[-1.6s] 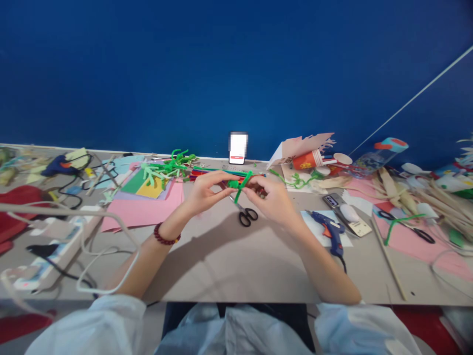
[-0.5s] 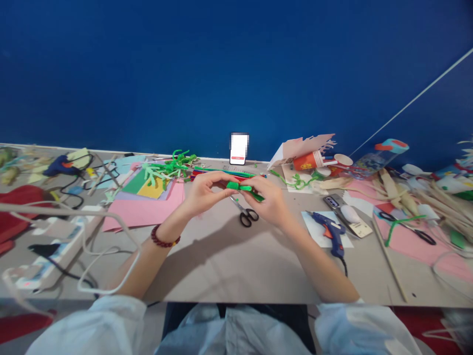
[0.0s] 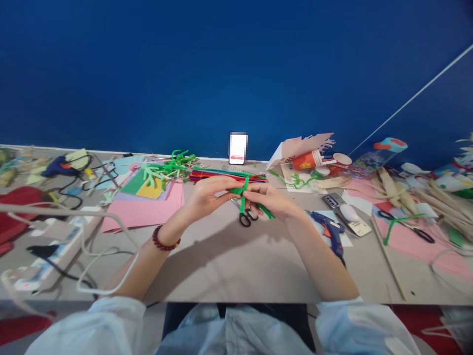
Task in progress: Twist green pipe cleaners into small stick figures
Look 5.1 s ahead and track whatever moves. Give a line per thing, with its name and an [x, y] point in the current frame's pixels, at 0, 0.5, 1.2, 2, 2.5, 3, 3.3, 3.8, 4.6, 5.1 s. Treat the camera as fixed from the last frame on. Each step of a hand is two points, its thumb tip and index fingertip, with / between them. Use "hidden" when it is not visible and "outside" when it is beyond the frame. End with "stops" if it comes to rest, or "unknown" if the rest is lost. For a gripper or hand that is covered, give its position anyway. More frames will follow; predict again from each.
right hand: [242, 193]/[245, 203] [244, 190]/[242, 196] [245, 190]/[241, 189] [246, 190]/[241, 191] [240, 193]/[242, 200] [242, 191]/[242, 195] [243, 190]/[239, 190] [245, 193]/[237, 189] [243, 192]/[246, 206] [241, 191]/[242, 196]

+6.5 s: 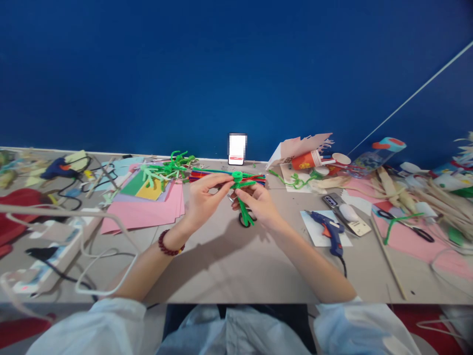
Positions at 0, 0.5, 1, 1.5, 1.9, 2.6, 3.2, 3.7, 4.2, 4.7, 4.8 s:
left hand: [231, 184]/[233, 181] [235, 186]/[230, 185] [234, 184]/[225, 184] [232, 185]/[233, 171] [231, 186]/[233, 177] [224, 176]/[229, 169] [227, 177]/[230, 168] [229, 180]/[232, 172] [231, 180]/[234, 173] [237, 185]/[236, 184] [237, 186]/[237, 182]

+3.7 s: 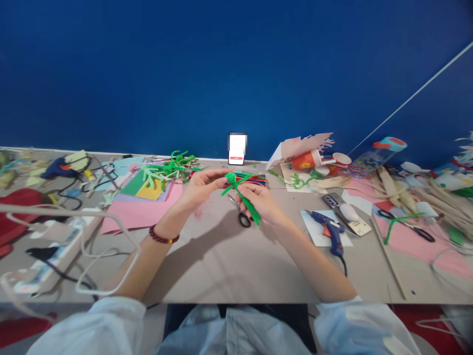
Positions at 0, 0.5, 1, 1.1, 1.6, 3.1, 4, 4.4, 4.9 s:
left hand: [229, 180]/[232, 172] [231, 180]/[234, 173] [237, 185]/[237, 184] [238, 186]/[237, 182] [236, 187]/[234, 188] [242, 192]/[242, 194] [243, 192]/[244, 195] [242, 192]/[243, 192] [246, 195]/[248, 198]
right hand: [237, 186]/[238, 196] [238, 187]/[240, 196] [236, 189]/[238, 189] [235, 190]/[239, 190] [232, 195]/[237, 196] [241, 184]/[239, 187] [245, 183]/[238, 189] stops

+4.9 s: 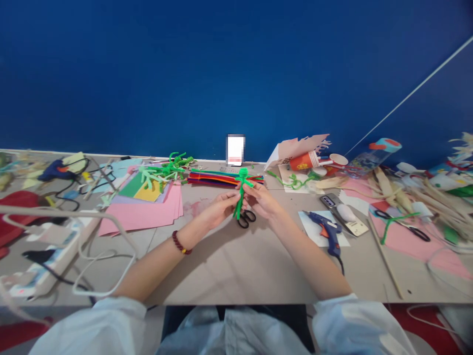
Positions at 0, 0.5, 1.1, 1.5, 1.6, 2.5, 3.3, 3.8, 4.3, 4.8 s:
green pipe cleaner stick figure: [241, 190] [237, 188] [233, 188] [231, 188] [231, 188] [230, 187] [229, 187] [231, 188] [235, 189] [235, 189]
left hand: [244, 196]/[245, 199] [241, 195]/[243, 191] [238, 194]/[237, 193] [237, 194]/[236, 191] [238, 195]/[236, 192] [234, 193]/[233, 194] [235, 192]/[234, 191] [235, 194]/[236, 193] [235, 194]/[233, 182] [237, 197]/[234, 188]
right hand: [243, 186]/[240, 189] [239, 189]/[239, 186] [236, 197]/[235, 190] [235, 198]/[232, 189] [233, 199]/[231, 189] unknown

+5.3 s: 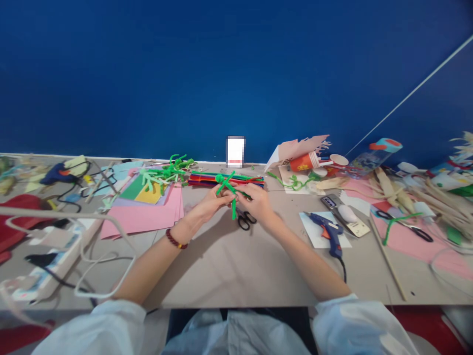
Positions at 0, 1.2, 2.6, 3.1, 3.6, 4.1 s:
green pipe cleaner stick figure: [231, 189] [229, 188] [231, 194] [237, 184] [239, 183] [244, 187]
left hand: [236, 197]/[232, 190] [231, 190]/[229, 194] [236, 193]/[232, 195] [229, 185]/[230, 183] [235, 192]/[231, 182] [234, 193]/[235, 185]
right hand: [237, 193]/[232, 192] [236, 192]/[234, 193] [240, 191]/[235, 191] [248, 184]/[244, 186] [250, 183]/[247, 184] [254, 191]/[244, 191]

